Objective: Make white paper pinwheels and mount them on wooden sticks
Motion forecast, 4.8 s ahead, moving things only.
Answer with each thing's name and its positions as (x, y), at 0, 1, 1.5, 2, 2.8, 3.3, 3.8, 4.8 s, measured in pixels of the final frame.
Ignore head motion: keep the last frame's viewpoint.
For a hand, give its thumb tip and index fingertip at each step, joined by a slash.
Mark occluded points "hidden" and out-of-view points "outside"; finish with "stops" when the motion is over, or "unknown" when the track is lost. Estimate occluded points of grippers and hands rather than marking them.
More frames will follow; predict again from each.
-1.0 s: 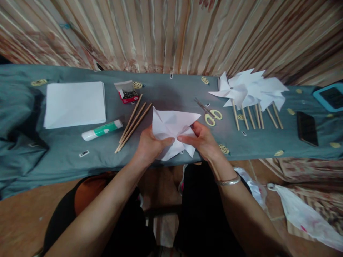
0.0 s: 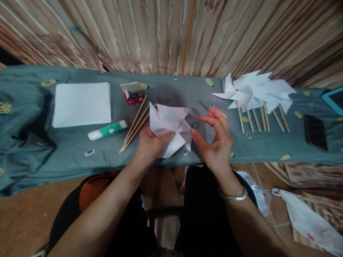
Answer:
left hand: (176, 132)/(170, 124) (180, 132)/(172, 125) (180, 137)/(173, 129) (182, 137)/(177, 127) (179, 136)/(174, 123) (182, 133)/(175, 117) stops
right hand: (189, 132)/(196, 121) (181, 135)/(182, 139) (195, 130)/(195, 118) (182, 132)/(175, 129) (190, 133)/(177, 128) (200, 133)/(184, 125) (195, 136)/(199, 115) (185, 131)/(185, 131)

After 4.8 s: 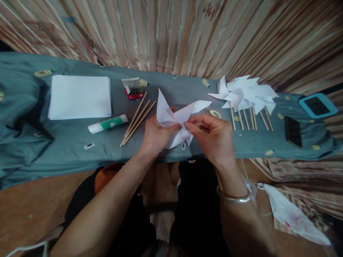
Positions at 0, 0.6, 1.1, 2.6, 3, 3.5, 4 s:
white paper pinwheel: (178, 123) (178, 123) (178, 123) (178, 121) (180, 120) (189, 126) (187, 127)
left hand: (183, 125)/(176, 112) (183, 125)/(176, 112) (183, 125)/(176, 112) (182, 122)/(175, 113) (182, 121)/(174, 116) (189, 128)/(180, 118) (189, 129)/(179, 118)
right hand: (185, 125)/(186, 125) (187, 126)/(187, 130) (184, 126)/(186, 132) (185, 125)/(187, 130) (207, 117)/(209, 112) (194, 128)/(196, 119) (189, 130)/(193, 120)

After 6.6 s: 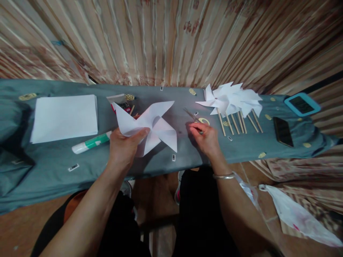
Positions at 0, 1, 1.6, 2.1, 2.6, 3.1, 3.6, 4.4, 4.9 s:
white paper pinwheel: (150, 128) (151, 130) (161, 132) (160, 132) (160, 132) (160, 132) (162, 133) (163, 136) (162, 137)
small metal pin: (180, 133) hidden (165, 139) (163, 136) (163, 135) (163, 135) (165, 136) (166, 139) hidden
left hand: (150, 129)/(144, 125) (151, 130)/(145, 126) (163, 132)/(154, 122) (162, 133)/(155, 122) (162, 133)/(155, 124) (162, 133)/(155, 122) (166, 137)/(157, 123) (165, 139)/(159, 125) (165, 138)/(162, 132)
right hand: (192, 128)/(189, 126) (180, 138)/(177, 139) (167, 139)/(165, 139) (165, 137)/(164, 137) (166, 136)/(164, 136) (166, 137)/(165, 137) (165, 137)/(167, 137) (165, 141)/(179, 115) (164, 140)/(177, 116)

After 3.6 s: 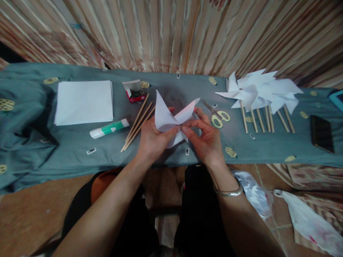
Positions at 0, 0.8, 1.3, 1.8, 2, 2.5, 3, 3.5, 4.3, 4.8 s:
white paper pinwheel: (178, 124) (179, 127) (179, 127) (178, 129) (178, 129) (178, 130) (178, 131) (177, 130) (194, 132) (183, 150)
left hand: (183, 128)/(173, 112) (183, 129)/(175, 115) (183, 129)/(178, 122) (185, 129)/(177, 125) (185, 131)/(177, 126) (180, 131)/(176, 125) (181, 130)/(176, 125) (182, 130)/(177, 124) (151, 117)/(155, 111) (147, 120)/(153, 112)
right hand: (182, 128)/(183, 128) (182, 132)/(199, 104) (181, 130)/(196, 105) (181, 131)/(193, 106) (182, 131)/(194, 107) (182, 130)/(192, 107) (181, 131)/(190, 107) (180, 131)/(189, 108) (198, 135)/(206, 114) (194, 153)/(195, 125)

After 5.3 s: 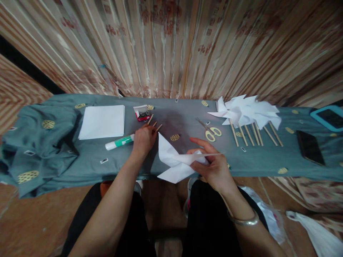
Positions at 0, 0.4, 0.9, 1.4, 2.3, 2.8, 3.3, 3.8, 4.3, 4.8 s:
white paper pinwheel: (180, 160) (180, 156) (181, 157) (182, 158) (181, 159) (181, 158) (183, 151) (181, 152) (180, 152) (183, 153)
wooden stick: (159, 128) (160, 149) (166, 156) (190, 145) (189, 146) (191, 146) hidden hidden hidden (162, 176)
left hand: (155, 132)/(156, 133) (171, 140)/(170, 139) (177, 151)/(173, 151) (180, 156)/(178, 157) (180, 159)/(177, 157) (178, 163)/(175, 158) (180, 161)/(179, 158) (179, 163)/(176, 160) (177, 162)/(175, 160) (170, 154)/(176, 157)
right hand: (188, 162)/(188, 141) (190, 160)/(191, 137) (192, 160)/(198, 134) (194, 161)/(205, 134) (194, 164)/(204, 138) (194, 158)/(202, 137) (189, 154)/(190, 144) (183, 153)/(185, 149) (182, 152)/(183, 151) (184, 154)/(186, 151)

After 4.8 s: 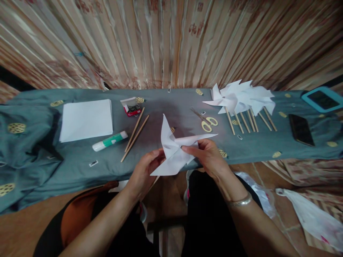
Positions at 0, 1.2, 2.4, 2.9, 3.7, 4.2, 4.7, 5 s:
white paper pinwheel: (179, 148) (176, 155) (184, 154) (182, 158) (182, 162) (177, 168) (173, 161) (174, 155)
wooden stick: (156, 180) hidden hidden (171, 176) hidden hidden hidden hidden
left hand: (164, 151)/(172, 153) (180, 157)/(178, 155) (176, 179)/(170, 197) (173, 179)/(177, 192) (174, 184)/(178, 196) (170, 195)/(176, 200) (163, 188)/(162, 205) (161, 181)/(160, 199)
right hand: (181, 149)/(182, 145) (176, 159)/(178, 154) (186, 156)/(186, 151) (185, 160)/(183, 155) (184, 164)/(182, 160) (175, 174)/(176, 164) (175, 165)/(175, 158) (177, 159)/(176, 151)

